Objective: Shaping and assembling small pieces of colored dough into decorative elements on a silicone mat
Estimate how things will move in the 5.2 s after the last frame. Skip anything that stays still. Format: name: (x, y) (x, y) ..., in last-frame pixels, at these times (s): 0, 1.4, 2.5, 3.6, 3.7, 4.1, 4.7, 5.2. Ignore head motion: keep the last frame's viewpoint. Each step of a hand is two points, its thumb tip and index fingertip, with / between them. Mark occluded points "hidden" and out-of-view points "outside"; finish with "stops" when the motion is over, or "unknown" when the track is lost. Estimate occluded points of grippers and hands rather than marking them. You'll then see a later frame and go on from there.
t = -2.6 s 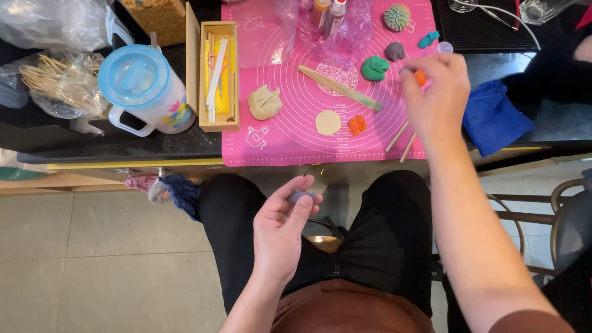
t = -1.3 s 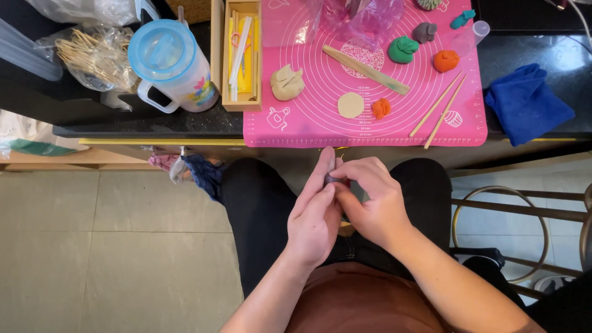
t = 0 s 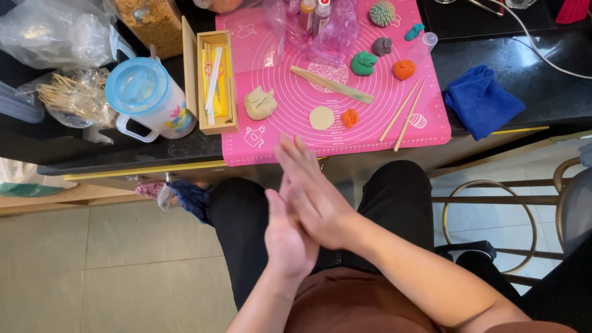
small gray-purple dough piece: hidden hidden hidden hidden hidden (304, 178) (321, 168) (320, 173)
left hand: (269, 193)/(296, 163) (259, 139)/(283, 116) (271, 157)/(291, 122) (263, 160)/(290, 129) (267, 158)/(297, 133) (268, 150)/(308, 135) (317, 168)/(310, 153) (313, 169)/(309, 152)
right hand: (287, 193)/(274, 153) (266, 142)/(255, 119) (331, 130)/(325, 100) (284, 174)/(287, 129) (301, 153)/(302, 119) (301, 188)/(297, 168) (316, 175)/(319, 165) (323, 177)/(320, 168)

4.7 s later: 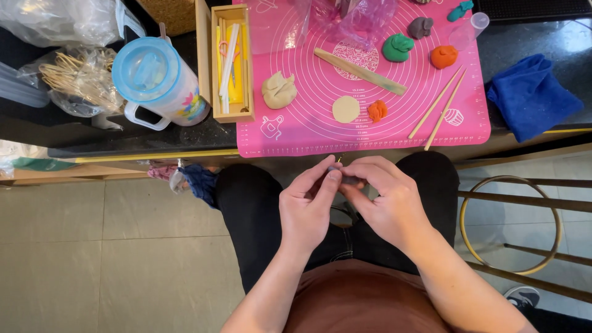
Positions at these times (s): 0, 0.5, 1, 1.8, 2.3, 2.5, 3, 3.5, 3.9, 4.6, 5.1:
small gray-purple dough piece: (344, 177) (342, 181) (346, 133) (344, 126) (316, 111) (315, 113) stops
small orange dough piece: (377, 111) (377, 111) (377, 111) (377, 111) (377, 111) (374, 109) (354, 153) (361, 162) (345, 164) (343, 166) hidden
left hand: (339, 175)/(333, 157) (334, 174)/(330, 155) (336, 112)/(335, 108) (337, 131)/(339, 118) (311, 115)/(313, 106) (318, 117)/(310, 105) (360, 158)/(354, 139) (355, 162)/(354, 153) (341, 161)/(347, 150) (340, 157)/(341, 143) (289, 153)/(313, 130)
right hand: (338, 182)/(342, 173) (345, 184)/(343, 176) (353, 152)/(358, 143) (354, 141)/(363, 122) (351, 123)/(357, 108) (365, 117)/(380, 96) (361, 157)/(359, 145) (366, 158)/(363, 152) (449, 56)/(453, 45) (412, 99)/(412, 98) (297, 204)/(281, 152)

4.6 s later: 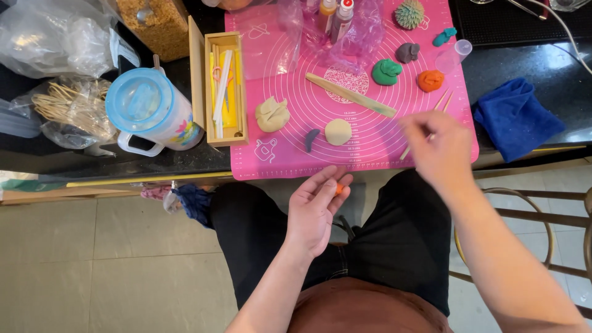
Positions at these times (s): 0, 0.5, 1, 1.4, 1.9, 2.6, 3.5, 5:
small orange dough piece: (339, 190) hidden hidden hidden hidden hidden (336, 244) (352, 211)
left hand: (335, 181)/(336, 166) (285, 178)/(309, 154) (285, 197)/(311, 156) (268, 240)/(292, 167) (255, 205)/(292, 157) (247, 277)/(269, 190) (286, 216)/(329, 168) (327, 176)/(306, 153)
right hand: (404, 123)/(404, 122) (293, 233)/(277, 181) (299, 252)/(274, 197) (286, 307)/(270, 235) (272, 296)/(249, 237) (278, 313)/(270, 226) (381, 185)/(365, 145) (352, 201)/(343, 189)

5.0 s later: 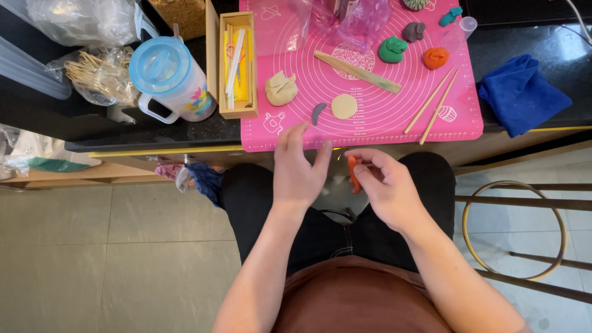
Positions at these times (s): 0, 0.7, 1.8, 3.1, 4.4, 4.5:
small gray-purple dough piece: (317, 113) (327, 121) (364, 179) (359, 178) (364, 178) (366, 183)
small orange dough piece: (354, 173) (363, 162) (373, 175) (368, 173) (362, 188) (363, 192)
left hand: (331, 143)/(311, 123) (331, 130)/(328, 112) (377, 203)/(357, 162) (374, 196)/(358, 161) (358, 195)/(350, 168) (357, 201)/(352, 175)
right hand: (354, 167)/(346, 156) (368, 160)/(362, 145) (375, 177)/(374, 154) (370, 182)/(375, 153) (375, 192)/(374, 171) (373, 197)/(375, 174)

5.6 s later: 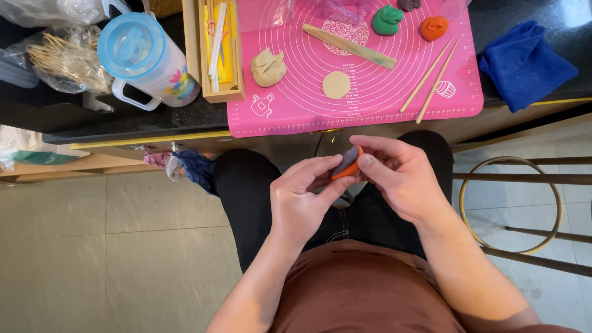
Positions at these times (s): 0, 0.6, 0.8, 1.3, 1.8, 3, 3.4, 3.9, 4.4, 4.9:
small gray-purple dough piece: (346, 160) (353, 164) (354, 157) (380, 141) (379, 142) (359, 165) (357, 169) (360, 173) (355, 173) (351, 176)
small orange dough piece: (350, 168) (359, 170) (360, 163) (371, 159) (380, 155) (368, 162) (367, 173) (373, 177) (369, 183) (362, 177)
flat beige dough disc: (336, 85) (336, 85) (336, 85) (336, 85) (344, 81) (349, 168) (348, 170) (352, 167) (347, 173) (342, 170)
left hand: (355, 183)/(341, 156) (352, 185)/(345, 165) (356, 180)/(346, 158) (342, 101)/(325, 77) (343, 85)/(331, 75) (353, 176)/(349, 146) (350, 176)/(350, 148) (346, 173)/(350, 149) (355, 178)/(349, 153) (343, 177)/(344, 151)
right hand: (364, 156)/(356, 139) (367, 161)/(357, 142) (361, 158)/(359, 136) (392, 138)/(372, 124) (391, 143)/(380, 127) (364, 180)/(366, 148) (356, 186)/(358, 148) (356, 183)/(363, 155) (355, 180)/(357, 162) (350, 183)/(352, 163)

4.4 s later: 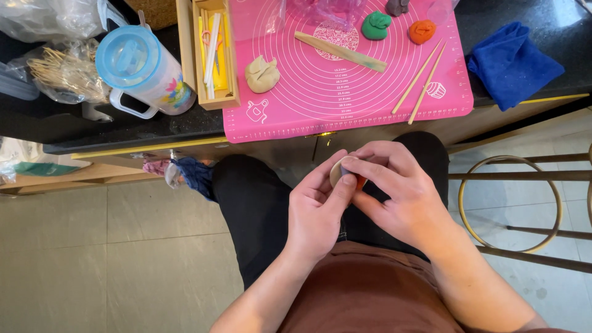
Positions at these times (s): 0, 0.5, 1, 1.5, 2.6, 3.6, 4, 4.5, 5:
small gray-purple dough piece: (346, 173) (342, 175) (336, 175) (335, 175) hidden hidden hidden (317, 201) (314, 212)
small orange dough piece: (360, 182) (353, 176) (343, 167) (338, 165) (339, 169) (325, 200) (326, 201) (328, 203) (327, 218)
flat beige dough disc: (336, 172) (332, 169) (330, 162) (329, 162) (330, 164) (318, 199) (331, 206) (308, 203) (306, 208)
left hand: (347, 178)/(340, 154) (335, 177)/(335, 152) (324, 172)/(330, 149) (312, 174)/(328, 149) (328, 181)/(323, 152) (301, 199)/(329, 179) (319, 216)/(338, 181) (290, 184)/(330, 168) (287, 203)/(328, 189)
right hand: (345, 179)/(346, 162) (341, 183)/(342, 162) (341, 193)/(342, 153) (343, 183)/(344, 159) (352, 170)/(351, 159) (331, 210)/(325, 193) (337, 205)/(334, 194) (318, 217)/(330, 181) (319, 227)/(322, 199)

